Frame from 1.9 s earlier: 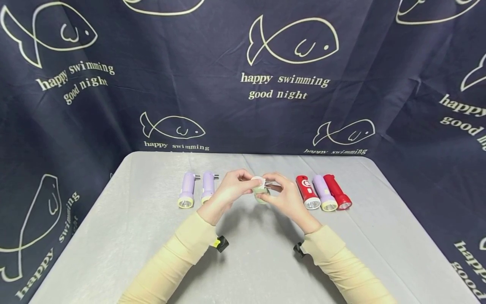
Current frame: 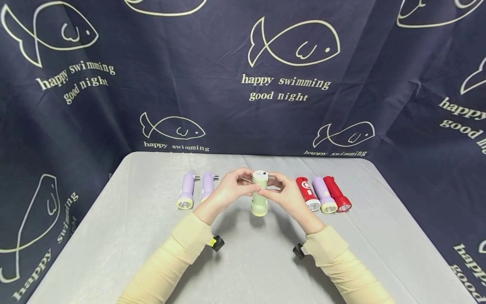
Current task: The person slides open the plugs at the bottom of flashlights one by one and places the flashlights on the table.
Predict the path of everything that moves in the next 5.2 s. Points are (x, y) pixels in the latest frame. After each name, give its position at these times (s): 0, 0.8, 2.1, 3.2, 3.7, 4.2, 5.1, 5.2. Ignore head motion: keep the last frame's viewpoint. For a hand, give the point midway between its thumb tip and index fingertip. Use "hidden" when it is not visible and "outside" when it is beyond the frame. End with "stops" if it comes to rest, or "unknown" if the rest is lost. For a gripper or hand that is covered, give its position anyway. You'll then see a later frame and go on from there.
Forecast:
pale green flashlight: (260, 193) (256, 183) (253, 176) (245, 175) (240, 175) (236, 176) (233, 184) (233, 185)
left hand: (263, 182) (257, 170) (251, 168) (245, 183) (240, 183) (236, 182) (234, 190) (234, 190)
right hand: (265, 185) (264, 185) (261, 179) (252, 177) (248, 178) (244, 179) (240, 186) (239, 187)

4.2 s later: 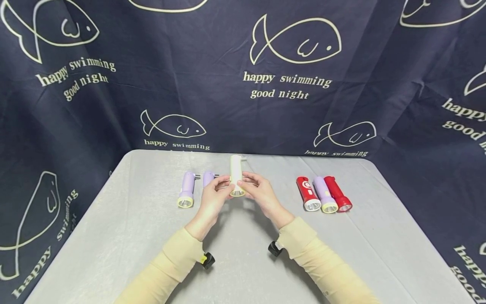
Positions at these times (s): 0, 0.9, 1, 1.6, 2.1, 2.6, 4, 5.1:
pale green flashlight: (237, 176) (235, 184) (234, 185) (232, 187) (232, 188) (233, 188) (236, 189) (232, 188)
left hand: (236, 181) (235, 189) (235, 190) (233, 191) (234, 192) (235, 195) (242, 182) (263, 178)
right hand: (244, 178) (240, 185) (240, 186) (238, 188) (239, 190) (238, 191) (255, 187) (296, 184)

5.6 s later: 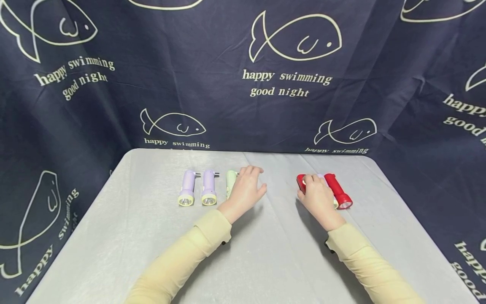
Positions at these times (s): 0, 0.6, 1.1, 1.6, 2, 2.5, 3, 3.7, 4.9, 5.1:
red flashlight with white emblem: (303, 186) (304, 186) (304, 185) (301, 184) (296, 181) (289, 178) (283, 177) (279, 178) (272, 184) (272, 186)
left hand: (268, 178) (274, 180) (279, 182) (283, 185) (286, 184) (286, 179) (284, 175) (280, 173) (275, 172) (275, 174)
right hand: (308, 186) (311, 188) (312, 188) (309, 188) (304, 185) (296, 181) (290, 180) (285, 181) (281, 177) (280, 178)

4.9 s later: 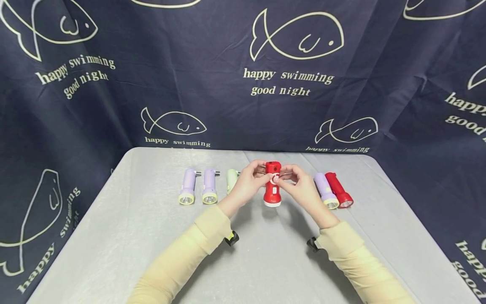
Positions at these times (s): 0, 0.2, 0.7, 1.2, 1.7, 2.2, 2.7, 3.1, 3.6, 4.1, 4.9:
left hand: (276, 171) (276, 173) (275, 177) (274, 176) (273, 176) (275, 179) (274, 181) (273, 181) (273, 179) stops

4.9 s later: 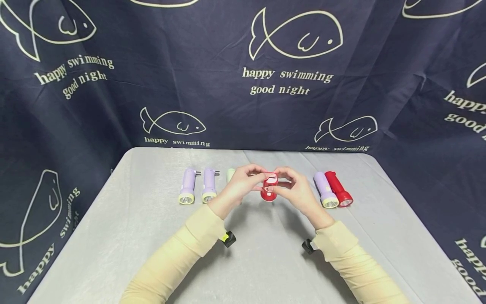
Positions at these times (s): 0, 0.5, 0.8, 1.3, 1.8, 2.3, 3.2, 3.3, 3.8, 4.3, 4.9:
red flashlight with white emblem: (270, 186) (270, 186) (269, 185) (267, 185) (267, 185) (264, 184) (267, 185) (267, 184) (270, 178) stops
right hand: (275, 182) (276, 181) (275, 180) (273, 181) (273, 181) (270, 180) (272, 178) (274, 177) (278, 167) (279, 163) (278, 163)

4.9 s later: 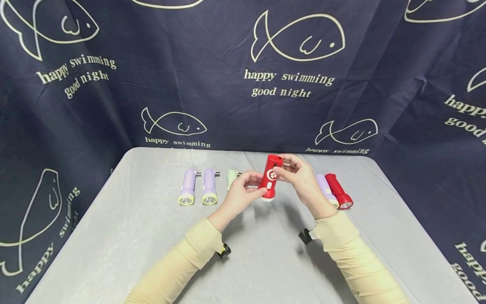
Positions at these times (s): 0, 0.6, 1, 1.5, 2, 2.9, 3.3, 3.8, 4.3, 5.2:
red flashlight with white emblem: (271, 177) (270, 178) (267, 176) (263, 175) (264, 175) (263, 178) (263, 180) (261, 182) (259, 184) (257, 187)
left hand: (269, 184) (269, 185) (267, 183) (264, 181) (265, 181) (264, 184) (264, 184) (263, 185) (260, 187) (260, 189)
right hand: (280, 165) (279, 165) (279, 167) (275, 173) (274, 176) (272, 178) (271, 179) (270, 180) (267, 182) (266, 184)

